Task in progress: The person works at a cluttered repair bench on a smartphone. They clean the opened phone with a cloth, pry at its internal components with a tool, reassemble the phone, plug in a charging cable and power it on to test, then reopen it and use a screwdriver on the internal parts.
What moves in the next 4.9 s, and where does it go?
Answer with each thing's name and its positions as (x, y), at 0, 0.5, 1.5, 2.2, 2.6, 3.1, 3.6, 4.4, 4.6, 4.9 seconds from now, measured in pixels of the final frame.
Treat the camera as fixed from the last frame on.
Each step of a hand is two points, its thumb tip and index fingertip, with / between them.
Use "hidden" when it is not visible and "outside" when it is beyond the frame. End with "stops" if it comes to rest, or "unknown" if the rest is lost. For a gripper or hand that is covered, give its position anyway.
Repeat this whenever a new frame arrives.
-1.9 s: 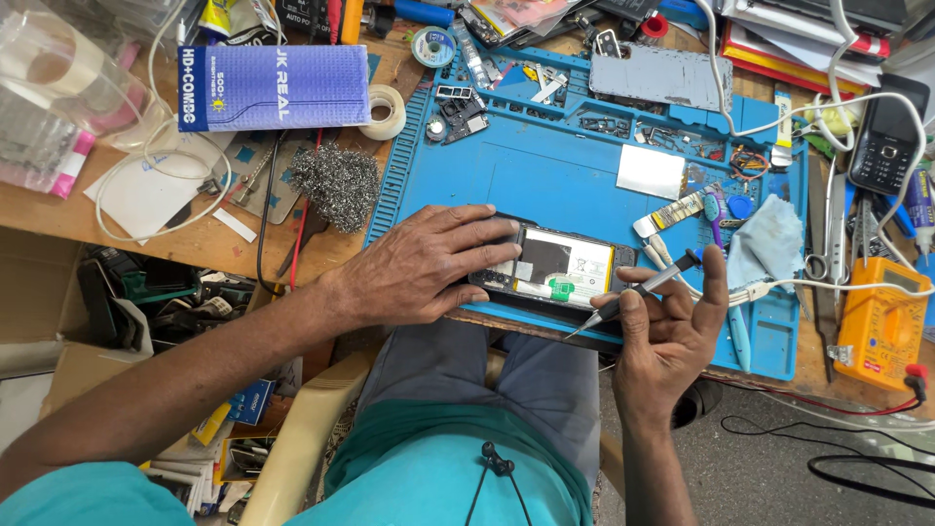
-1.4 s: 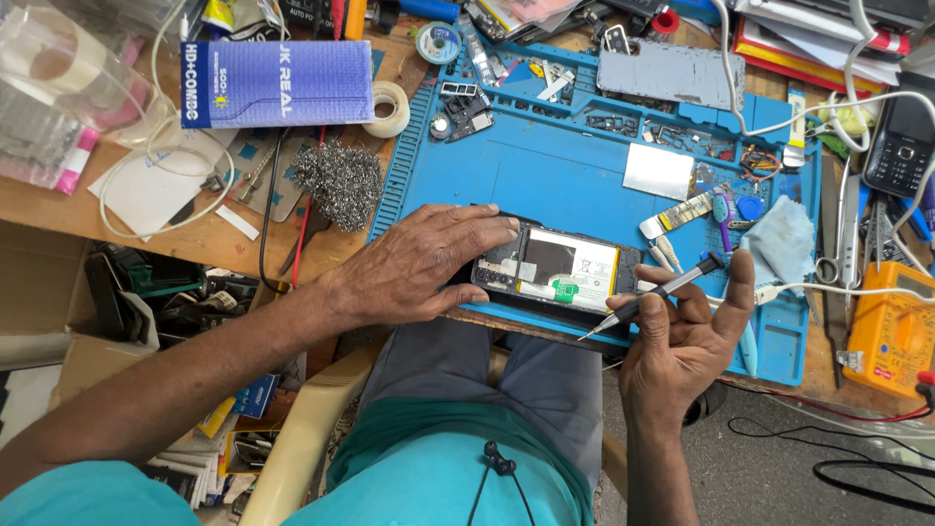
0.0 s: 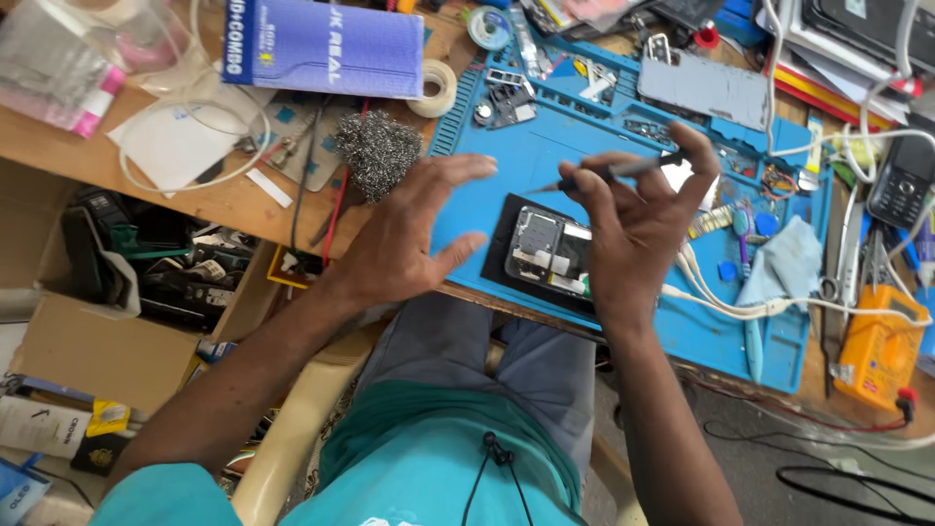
gray and black precision screwdriver: (611, 172) (627, 272) (627, 276) (624, 277) stops
left hand: (480, 245)/(489, 169) (506, 286)/(530, 205) (508, 289)/(532, 205) (510, 314)/(544, 286) (506, 316)/(538, 287) (506, 308)/(531, 283) (504, 311)/(531, 282) (536, 288)/(532, 276) stops
right hand: (586, 175)/(667, 136) (613, 271)/(696, 240) (612, 276)/(696, 249) (606, 277)/(693, 250) (614, 281)/(708, 264) (602, 286)/(692, 260) (606, 281)/(697, 257) (613, 277)/(708, 254) (611, 278)/(703, 255) (606, 283)/(699, 271)

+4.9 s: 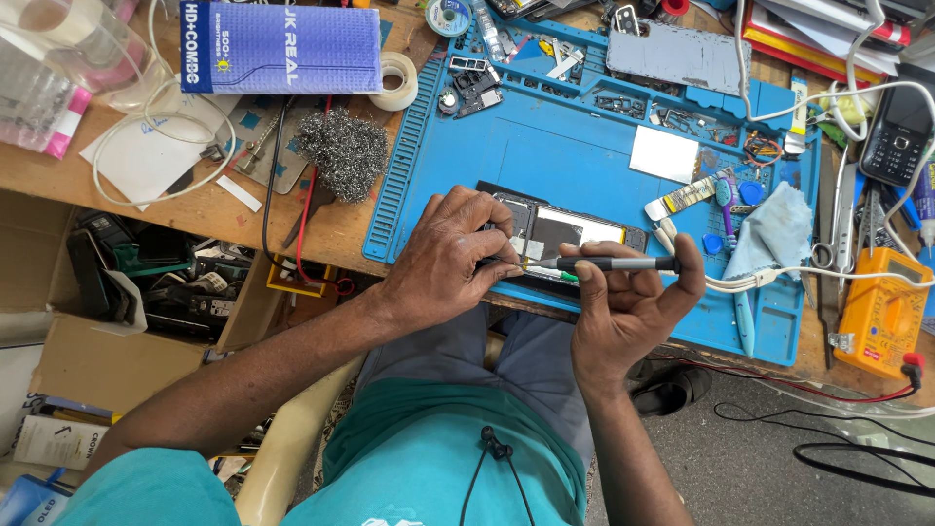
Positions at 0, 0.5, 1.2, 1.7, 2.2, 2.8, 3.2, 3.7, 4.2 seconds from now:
gray and black precision screwdriver: (603, 263) (602, 268) (601, 277) (564, 246) (557, 245) hidden hidden hidden hidden
left hand: (513, 276)/(505, 264) (492, 283)/(499, 239) (489, 283)/(497, 244) (490, 280)/(513, 207) (492, 276)/(506, 192) (482, 268)/(497, 194) (476, 269)/(493, 195) (485, 268)/(499, 192) (491, 270)/(501, 191)
right hand: (585, 264)/(676, 243) (585, 270)/(678, 253) (573, 280)/(658, 260) (549, 263)/(568, 215) (529, 252)/(547, 196) (507, 258)/(521, 204) (513, 276)/(504, 207) (509, 250)/(528, 196) (514, 259)/(524, 212)

